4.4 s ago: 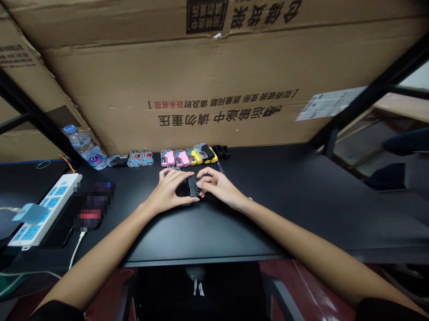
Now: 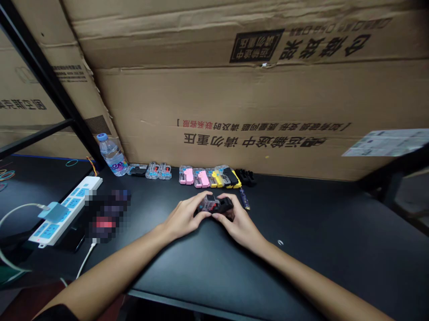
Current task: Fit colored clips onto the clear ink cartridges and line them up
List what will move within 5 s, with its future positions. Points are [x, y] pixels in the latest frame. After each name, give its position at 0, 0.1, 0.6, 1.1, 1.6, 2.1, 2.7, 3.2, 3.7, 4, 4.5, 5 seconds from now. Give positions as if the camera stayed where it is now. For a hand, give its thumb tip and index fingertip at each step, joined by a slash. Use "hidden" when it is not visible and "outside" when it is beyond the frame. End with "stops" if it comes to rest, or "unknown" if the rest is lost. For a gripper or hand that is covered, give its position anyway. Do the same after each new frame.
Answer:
clear ink cartridge: [208, 205] [208, 206] [209, 206] [204, 200] [206, 206] [209, 207] [209, 200] [212, 201] [210, 198] [214, 198] stops
left hand: [209, 214]/[212, 195] [209, 214]/[212, 194] [208, 213]/[211, 200] [211, 210]/[208, 191] [206, 216]/[210, 200] [208, 217]/[212, 200] [207, 203]/[208, 190] [206, 203]/[208, 192] [208, 208]/[209, 200] [209, 206]/[211, 195] [209, 207]/[210, 199] [206, 204]/[207, 198]
right hand: [214, 213]/[217, 199] [214, 212]/[217, 198] [214, 213]/[217, 203] [215, 208]/[219, 203] [212, 216]/[217, 206] [211, 215]/[216, 206] [217, 203]/[214, 193] [217, 207]/[217, 198] [214, 211]/[219, 203] [215, 210]/[216, 206] [216, 212]/[212, 209] [214, 215]/[209, 215]

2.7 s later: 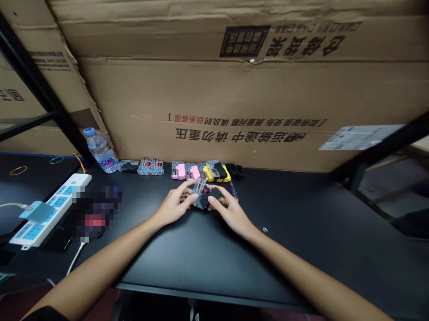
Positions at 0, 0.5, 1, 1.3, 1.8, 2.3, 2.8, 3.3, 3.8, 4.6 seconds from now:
clear ink cartridge: [200, 193] [203, 195] [202, 191] [205, 191] [205, 192] [205, 193] [204, 192] [203, 191] [202, 205] [204, 210]
black cartridge clip: [212, 195] [214, 197] [213, 202] [214, 202] [213, 202] [212, 206] [211, 205] [212, 199] [216, 206] [218, 209]
left hand: [198, 196]/[199, 184] [197, 197]/[200, 186] [200, 200]/[201, 193] [200, 199]/[202, 188] [200, 200]/[201, 192] [198, 197]/[199, 192] [199, 197]/[198, 191] [199, 198]/[198, 192] [192, 204]/[199, 201] [190, 202]/[199, 201]
right hand: [208, 196]/[205, 187] [208, 199]/[208, 191] [205, 203]/[210, 196] [207, 202]/[207, 198] [207, 204]/[203, 201] [205, 207]/[201, 208] [205, 205]/[202, 208] [207, 204]/[212, 191] [208, 210]/[210, 205] [214, 212]/[212, 209]

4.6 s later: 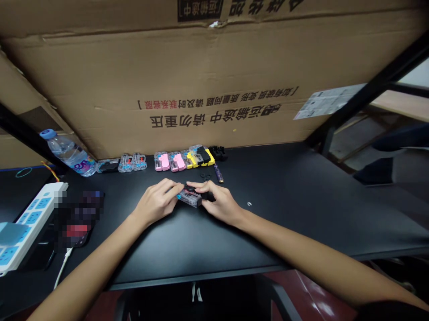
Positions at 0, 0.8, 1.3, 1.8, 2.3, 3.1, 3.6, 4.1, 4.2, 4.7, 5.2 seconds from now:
clear ink cartridge: [190, 197] [190, 196] [190, 200] [190, 198] [190, 198] [183, 182] stops
black cartridge clip: [202, 193] [202, 193] [200, 194] [200, 193] [199, 193] [193, 185] [194, 185] stops
left hand: [174, 192]/[184, 189] [176, 193]/[186, 186] [176, 193]/[188, 186] [177, 193]/[187, 186] [176, 193]/[187, 187] [189, 194]/[184, 176] stops
right hand: [199, 197]/[196, 195] [202, 197]/[196, 195] [203, 196]/[194, 197] [203, 197]/[195, 196] [203, 197]/[194, 197] [195, 186]/[193, 169] [193, 187]/[191, 174] [194, 186]/[189, 174] [195, 186]/[190, 174] [195, 187]/[191, 172] [197, 190]/[199, 179]

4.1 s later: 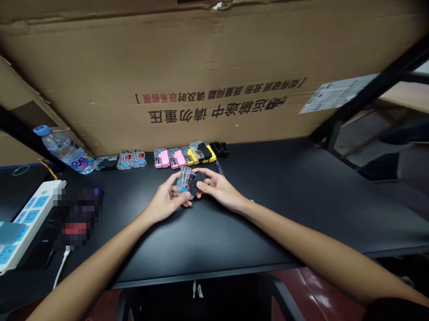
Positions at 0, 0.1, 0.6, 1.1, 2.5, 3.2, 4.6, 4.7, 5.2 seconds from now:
left hand: [194, 194]/[186, 174] [193, 193]/[186, 174] [193, 193]/[187, 173] [191, 192]/[187, 171] [188, 186]/[185, 180] stops
right hand: [195, 183]/[190, 172] [195, 184]/[190, 171] [196, 184]/[192, 170] [197, 188]/[200, 176] [195, 187]/[196, 180] stops

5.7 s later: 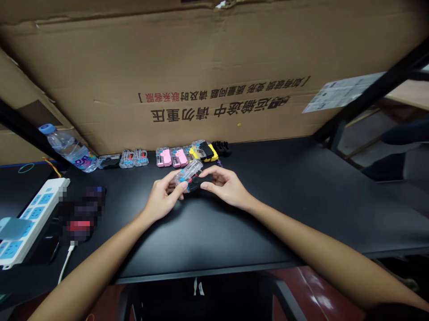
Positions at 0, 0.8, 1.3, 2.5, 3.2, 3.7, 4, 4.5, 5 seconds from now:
clear ink cartridge: [190, 174] [193, 185] [186, 184] [186, 186] [194, 184] [188, 180] [192, 195] [193, 198] [189, 180]
black cartridge clip: [198, 182] [200, 177] [194, 179] [193, 183] [201, 177] [200, 176] [198, 193] [198, 195] [196, 179]
left hand: [189, 183]/[188, 174] [181, 175]/[189, 173] [185, 179]/[183, 167] [184, 181]/[184, 168] [180, 180]/[186, 167] [187, 180]/[187, 176] [191, 185]/[192, 190] [192, 184]/[188, 188] [184, 179]/[189, 173]
right hand: [200, 185]/[200, 178] [206, 186]/[202, 184] [198, 187]/[194, 173] [197, 189]/[190, 176] [205, 172]/[199, 170] [200, 178]/[203, 183] [195, 183]/[206, 195] [195, 182]/[207, 191] [199, 180]/[192, 173]

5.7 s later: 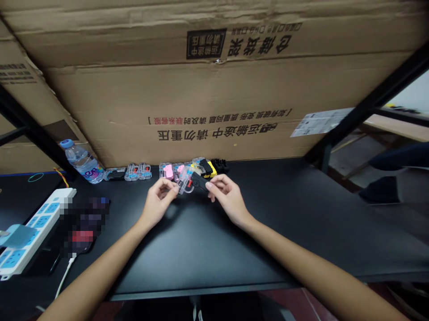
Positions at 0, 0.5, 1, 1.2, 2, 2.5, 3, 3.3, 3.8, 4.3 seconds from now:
clear ink cartridge: [186, 179] [187, 190] [183, 192] [184, 193] [184, 190] [189, 192] [186, 178] [181, 168] [184, 169] [184, 169]
black cartridge clip: [199, 182] [196, 188] [191, 187] [191, 188] [191, 189] [196, 193] [195, 178] [188, 168] stops
clear ink cartridge: [145, 171] [145, 171] [145, 171] [145, 171] [145, 171] [145, 171] [152, 185] [160, 191] [178, 207] [180, 203]
left hand: [181, 188]/[174, 192] [187, 194]/[181, 199] [190, 198]/[186, 207] [186, 197]/[181, 205] [185, 203]/[184, 208] [158, 184]/[159, 175] [158, 185]/[155, 187] [166, 190]/[164, 193] [181, 205]/[185, 208] [180, 200]/[183, 202]
right hand: [205, 184]/[211, 185] [197, 195]/[202, 192] [196, 194]/[200, 202] [199, 197]/[196, 194] [196, 207]/[183, 199] [195, 210]/[184, 205] [194, 190]/[181, 187] [189, 176]/[179, 174] [221, 167]/[216, 160] [222, 173]/[220, 169]

